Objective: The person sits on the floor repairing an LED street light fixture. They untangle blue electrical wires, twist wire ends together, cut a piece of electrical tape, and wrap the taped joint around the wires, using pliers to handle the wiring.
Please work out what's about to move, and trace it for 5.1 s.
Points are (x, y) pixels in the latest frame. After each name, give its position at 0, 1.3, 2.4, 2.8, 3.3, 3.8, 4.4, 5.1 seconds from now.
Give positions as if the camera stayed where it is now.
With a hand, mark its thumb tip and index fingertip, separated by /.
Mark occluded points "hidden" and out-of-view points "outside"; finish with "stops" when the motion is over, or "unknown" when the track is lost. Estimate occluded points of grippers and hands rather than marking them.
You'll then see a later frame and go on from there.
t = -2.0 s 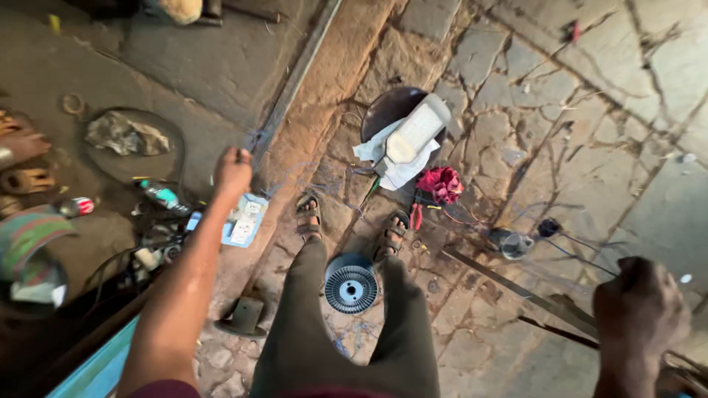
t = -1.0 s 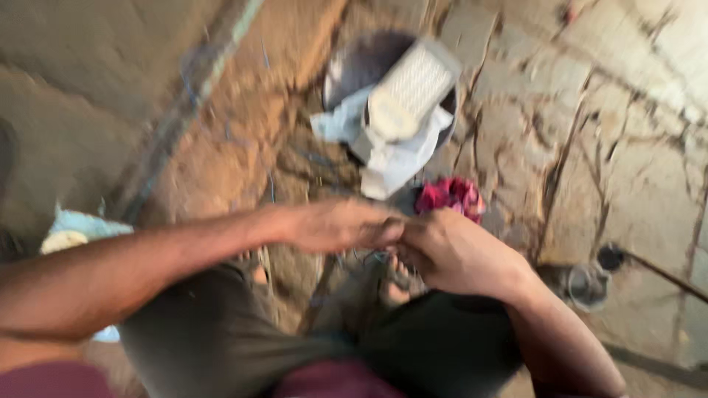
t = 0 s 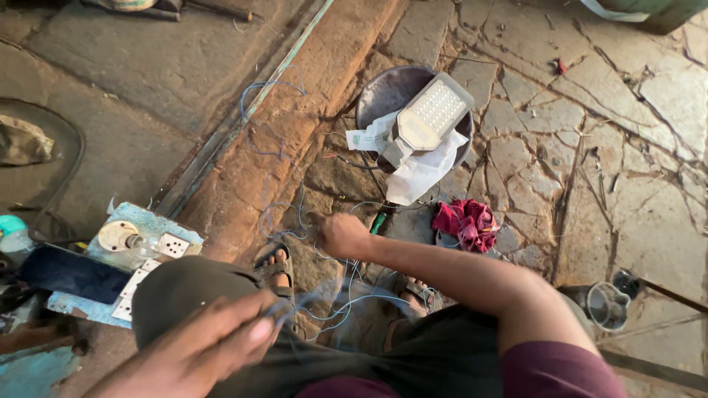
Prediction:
thin blue electrical wire: (315, 276) (320, 216) (331, 222) (333, 227) (346, 228) (333, 217) (332, 224) (328, 234)
red-handled pliers: (441, 263) (441, 263) (441, 263) (441, 263) (441, 263) (440, 258) (601, 249) (407, 178)
left hand: (267, 329)/(283, 304) (356, 149)/(360, 154) (376, 190)/(374, 188) (387, 187)/(384, 177) (337, 194)/(343, 195) (322, 181)/(320, 184) (350, 165)/(353, 163) (377, 164)/(374, 167)
right hand: (321, 238)/(322, 221) (411, 169)/(402, 166) (394, 174)/(390, 164) (392, 173)/(389, 163) (447, 250)/(445, 240) (428, 271)/(442, 275) (571, 265)/(573, 251) (423, 225)/(394, 193)

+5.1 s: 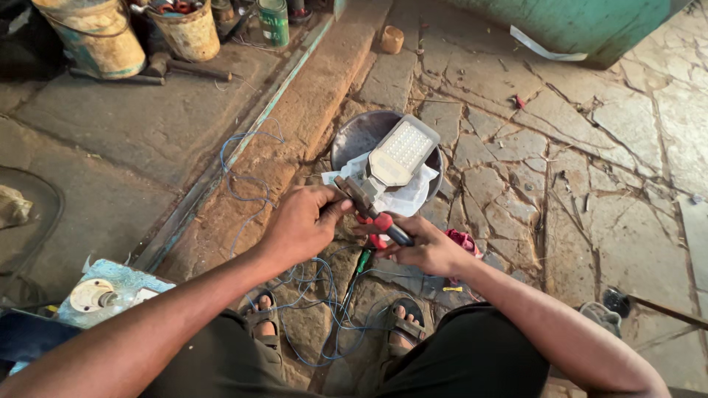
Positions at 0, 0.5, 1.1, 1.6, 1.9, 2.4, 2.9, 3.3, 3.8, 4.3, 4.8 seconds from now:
thin blue electrical wire: (304, 276) (309, 281) (306, 266) (303, 263) (298, 269) (292, 278) (279, 260) (303, 271) stops
red-handled pliers: (372, 214) (376, 206) (503, 154) (448, 290) (438, 313) (438, 313) (438, 313) (438, 313) (438, 313) (438, 313) (446, 316)
left hand: (347, 204)/(345, 206) (352, 190)/(359, 211) (359, 182)/(315, 195) (319, 187)/(323, 190) (308, 191)/(306, 188) (296, 180)/(290, 180) (283, 208)/(278, 212) (322, 233)/(321, 226) (317, 234)/(314, 233) (317, 233)/(322, 230) (290, 239)/(295, 222)
right hand: (399, 259)/(368, 229) (397, 253)/(382, 247) (490, 198)/(473, 159) (464, 275)/(459, 269) (464, 263)/(464, 257) (340, 207)/(345, 197) (305, 210)/(306, 215) (323, 235)/(327, 232) (324, 236)/(329, 233) (325, 237)/(329, 234) (448, 308)/(457, 320)

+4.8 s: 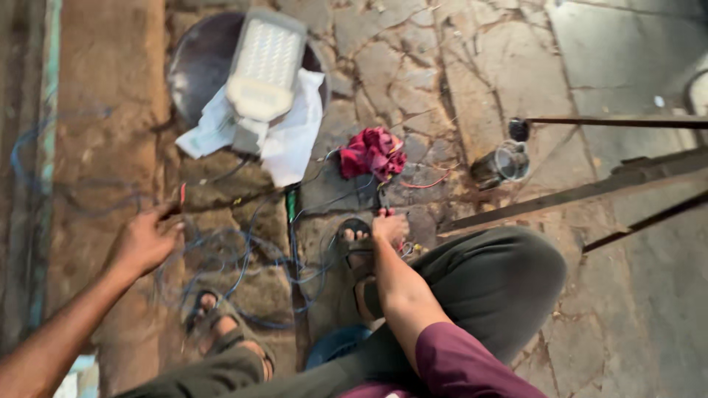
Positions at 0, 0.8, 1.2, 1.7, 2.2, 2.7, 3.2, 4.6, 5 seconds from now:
thin blue electrical wire: (216, 252) (226, 265) (226, 265) (226, 265) (226, 265) (226, 265) (226, 265) (222, 268) (210, 270)
red-handled pliers: (385, 212) (416, 171) (340, 184) (294, 224) (299, 216) (323, 209) (322, 208) (379, 204) (379, 204)
grey LED street light fixture: (263, 75) (269, 75) (274, 75) (273, 75) (272, 75) (273, 75) (275, 74) (235, 101) (235, 101)
left hand: (182, 225)/(178, 203) (242, 207)/(249, 192) (263, 192)/(265, 186) (268, 185)/(266, 186) (284, 189)/(279, 185) (281, 171)/(258, 188) (263, 181)/(259, 181) (243, 286)/(235, 284) (207, 273)/(213, 264)
right hand: (384, 205)/(396, 211) (416, 150)/(424, 145) (357, 226)/(330, 177) (311, 265)/(301, 251) (307, 254)/(300, 245) (323, 234)/(317, 202) (316, 241)/(300, 213) (297, 212)/(301, 204) (224, 257)/(217, 246)

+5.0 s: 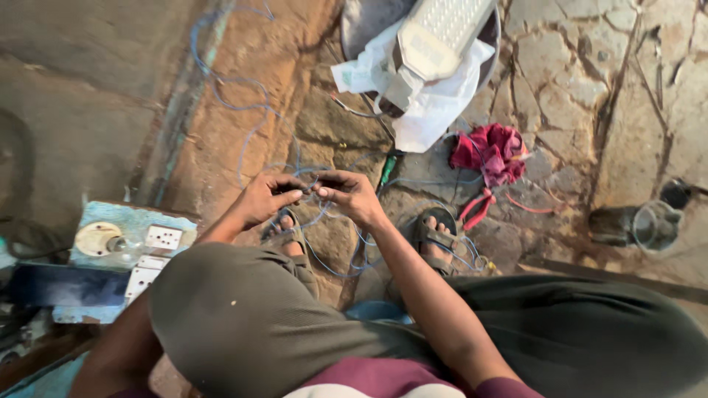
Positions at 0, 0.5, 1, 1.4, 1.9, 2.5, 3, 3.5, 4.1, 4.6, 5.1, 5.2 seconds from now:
thin blue electrical wire: (308, 193) (312, 184) (318, 179) (328, 189) (323, 185) (324, 184) (323, 183) stops
grey LED street light fixture: (437, 35) (437, 35) (437, 35) (452, 22) (455, 20) (453, 21) (457, 22) (452, 22) stops
left hand: (302, 195)/(308, 190) (314, 144)/(313, 149) (325, 122)/(328, 127) (347, 141)/(348, 139) (349, 131)/(352, 129) (349, 131)/(351, 126) (351, 128)/(352, 123) (353, 126)/(354, 122) (352, 128)/(352, 123) (353, 127)/(354, 124) stops
right hand: (322, 188)/(319, 175) (351, 133)/(350, 129) (346, 113)/(346, 104) (358, 142)/(364, 138) (363, 136)/(367, 129) (363, 130)/(365, 127) (359, 141)/(368, 130) (364, 138)/(371, 135) (360, 132)/(358, 131) (356, 134)/(356, 133) (366, 135)/(364, 143) (366, 135)/(363, 141)

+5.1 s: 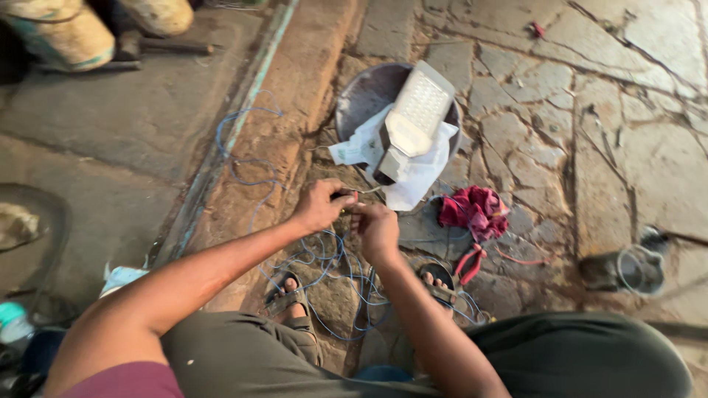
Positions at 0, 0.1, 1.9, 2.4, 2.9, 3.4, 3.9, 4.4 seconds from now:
thin blue electrical wire: (321, 249) (320, 250) (328, 272) stops
stained yellowish plastic bucket: (64, 31) (64, 31) (64, 31) outside outside (209, 213) (231, 224) (231, 236)
left hand: (352, 200)/(345, 197) (353, 198)/(346, 196) (112, 68)/(89, 50) (73, 48)/(23, 19) (85, 129)/(87, 127) (223, 291)/(230, 272) (214, 301)/(231, 272) (227, 295)/(233, 284)
right hand: (359, 204)/(358, 210) (359, 203)/(357, 208) (302, 249)/(302, 264) unknown

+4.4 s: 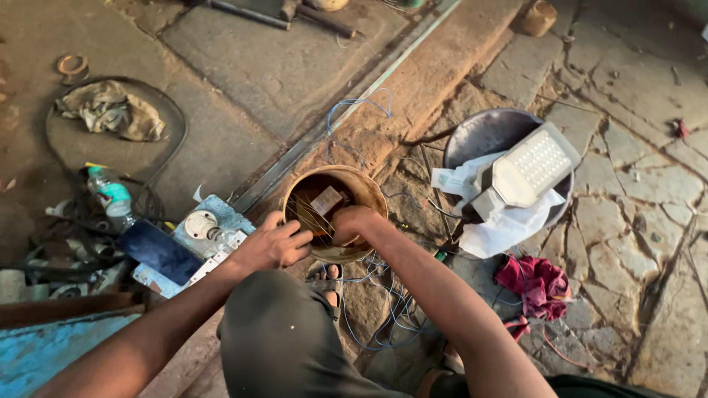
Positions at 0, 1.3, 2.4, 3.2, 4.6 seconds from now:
stained yellowish plastic bucket: (334, 212) (206, 142) stops
yellow electrical tape roll: hidden (465, 225) (442, 252) (423, 242) (426, 241)
left hand: (295, 258)/(302, 251) (444, 241)/(448, 220) (450, 254)/(444, 249) (425, 248)/(419, 241) (427, 248)/(427, 241)
right hand: (340, 243)/(345, 237) (485, 230)/(459, 222) (453, 247)/(450, 240) (432, 253)/(432, 243) (437, 250)/(436, 236)

